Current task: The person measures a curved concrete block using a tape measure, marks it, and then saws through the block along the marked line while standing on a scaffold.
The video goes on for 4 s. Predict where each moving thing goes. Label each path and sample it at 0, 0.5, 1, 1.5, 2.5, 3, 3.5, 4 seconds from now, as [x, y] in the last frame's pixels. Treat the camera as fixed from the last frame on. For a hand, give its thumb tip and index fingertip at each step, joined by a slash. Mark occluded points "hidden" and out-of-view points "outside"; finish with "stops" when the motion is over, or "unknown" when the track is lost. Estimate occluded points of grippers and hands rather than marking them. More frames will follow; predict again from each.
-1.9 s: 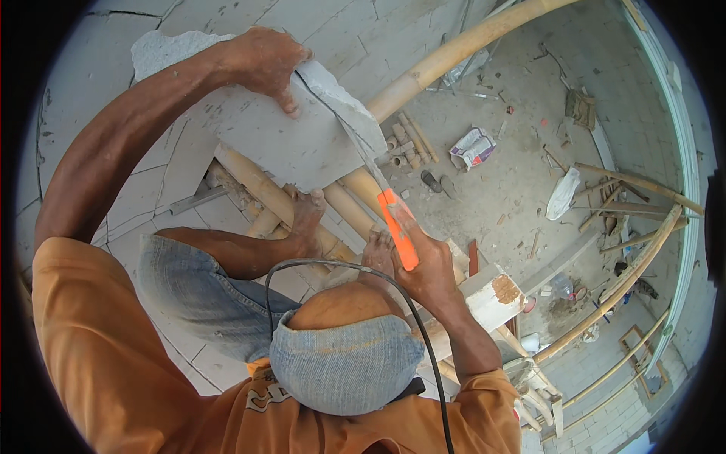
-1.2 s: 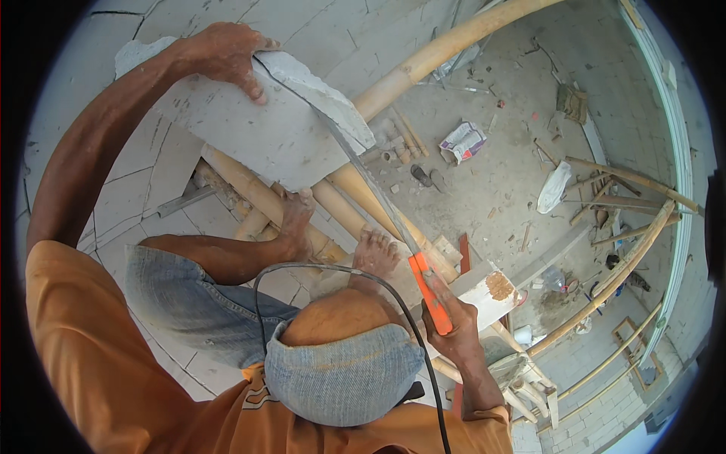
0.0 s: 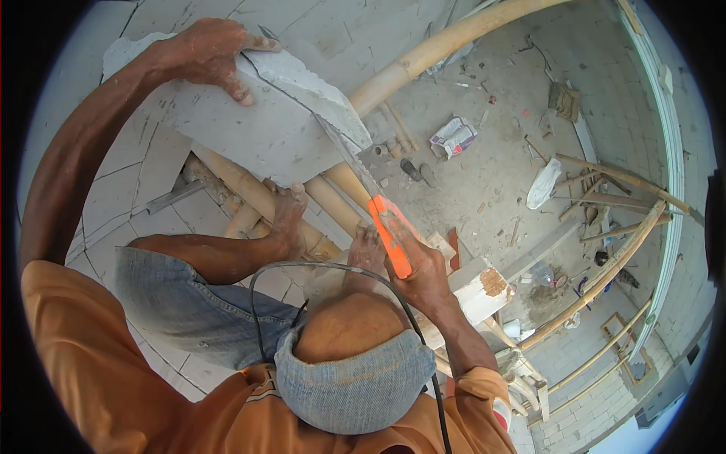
white concrete block: [255, 113] [246, 114] [248, 110] [253, 107] [259, 105] [249, 110] [240, 111] [240, 119]
hand saw with orange handle: [365, 184] [381, 199] [372, 186] [371, 175] [376, 187] [425, 163] [358, 172] [361, 167]
left hand: [233, 98]/[264, 40] [227, 99]/[258, 44] [259, 98]/[280, 46] [250, 96]/[257, 42] [277, 92]/[268, 50] [244, 107]/[256, 44] [240, 104]/[235, 50] [238, 114]/[230, 56]
right hand: [398, 261]/[396, 224] [414, 284]/[412, 246] [391, 254]/[394, 211] [395, 244]/[399, 202] [398, 252]/[403, 210] [454, 258]/[466, 225] [395, 273]/[403, 232] [397, 271]/[401, 224]

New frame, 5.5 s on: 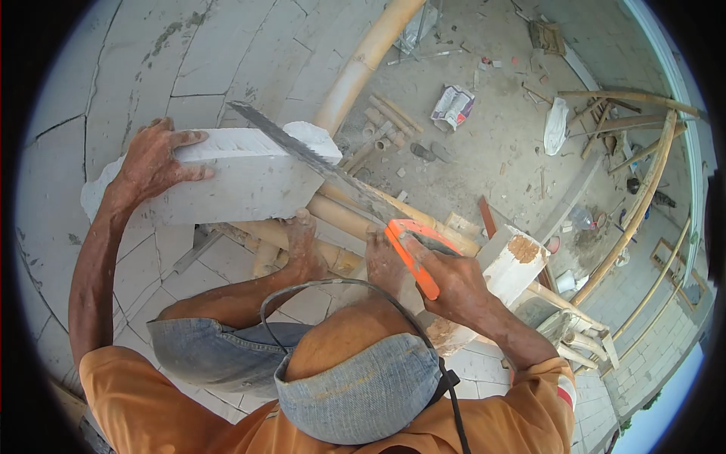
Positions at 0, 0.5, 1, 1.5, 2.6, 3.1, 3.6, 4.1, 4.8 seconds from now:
hand saw with orange handle: [354, 190] [340, 170] [344, 182] [375, 199] [400, 159] [366, 185] [365, 187] [354, 176] [372, 185]
left hand: [205, 183]/[195, 134] [199, 183]/[192, 138] [197, 189]/[185, 147] [198, 189]/[186, 145] [195, 189]/[182, 152] [195, 189]/[183, 150] [198, 184]/[189, 140] [199, 184]/[187, 142] [195, 194]/[182, 153]
right hand: [420, 272]/[402, 227] [410, 253]/[389, 209] [422, 259]/[403, 219] [447, 281]/[427, 240] [441, 239]/[439, 195] [459, 274]/[435, 226] [443, 266]/[424, 223] [431, 262]/[409, 216] [453, 281]/[430, 231]

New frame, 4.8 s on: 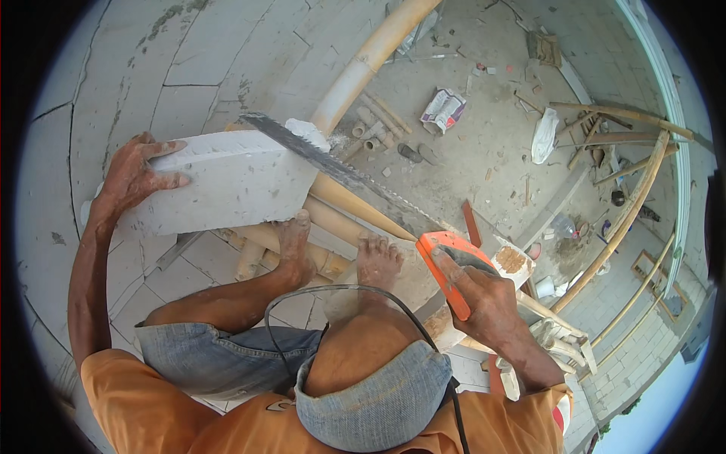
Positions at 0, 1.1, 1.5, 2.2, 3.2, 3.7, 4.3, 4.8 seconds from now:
white concrete block: [210, 182] [212, 182] [206, 184] [205, 187] [227, 186] [231, 181] [236, 170] [224, 126]
hand saw with orange handle: [374, 195] [342, 148] [356, 155] [337, 153] [481, 243] [556, 259] [508, 301] [481, 354]
left hand: [187, 191]/[175, 144] [188, 192]/[175, 140] [184, 196]/[174, 149] [186, 201]/[175, 156] [181, 209]/[171, 149] [171, 206]/[164, 136] [168, 216]/[165, 140] [213, 175]/[219, 100]
right hand: [448, 295]/[431, 247] [413, 230]/[390, 183] [443, 263]/[427, 207] [433, 228]/[406, 180] [446, 272]/[435, 239] [455, 296]/[483, 276] [426, 343]/[453, 331] [445, 323]/[463, 303]

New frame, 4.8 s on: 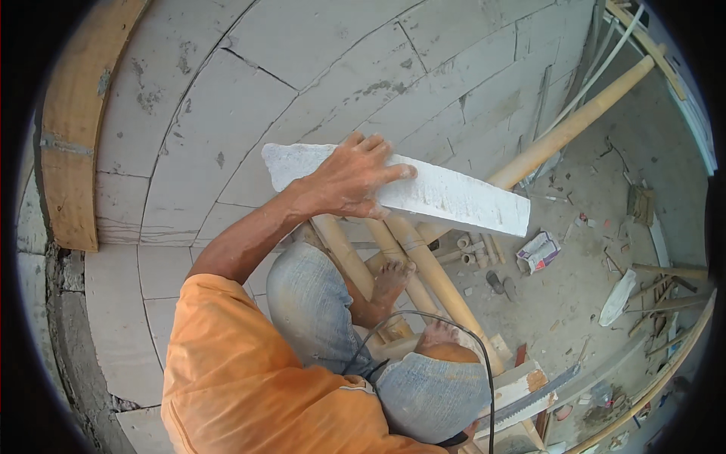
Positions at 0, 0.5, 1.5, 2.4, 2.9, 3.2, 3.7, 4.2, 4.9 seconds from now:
white concrete block: [403, 191] [408, 181] [590, 108] [637, 204] hidden hidden hidden hidden hidden
left hand: [380, 214]/[408, 176] [429, 219]/[464, 217] [432, 99]/[435, 36] outside unknown
right hand: [460, 416]/[484, 405] [469, 268]/[513, 205] [593, 209]/[672, 179] [617, 286]/[684, 275] unknown

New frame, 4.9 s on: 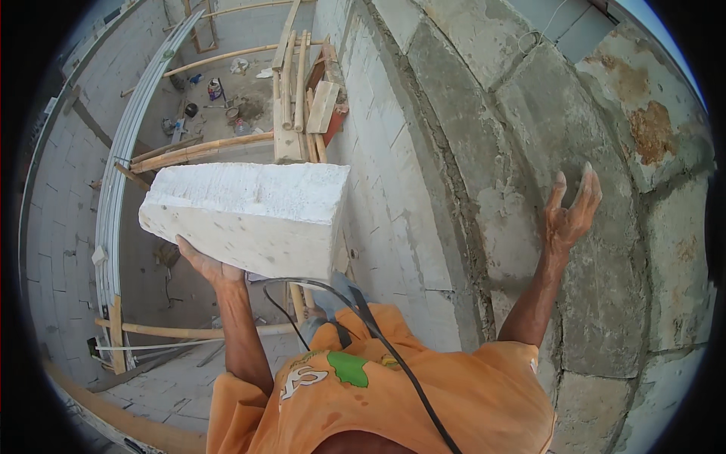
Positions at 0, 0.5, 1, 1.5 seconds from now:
white concrete block: [247, 218] [208, 206] [252, 129] [371, 37]
left hand: [178, 237]/[193, 211] [152, 235]/[166, 211] [196, 133]/[213, 119] [307, 16]/[325, 12]
right hand: [564, 178]/[586, 162] [558, 182]/[571, 169] [557, 161]/[571, 145] [547, 165]/[560, 146]

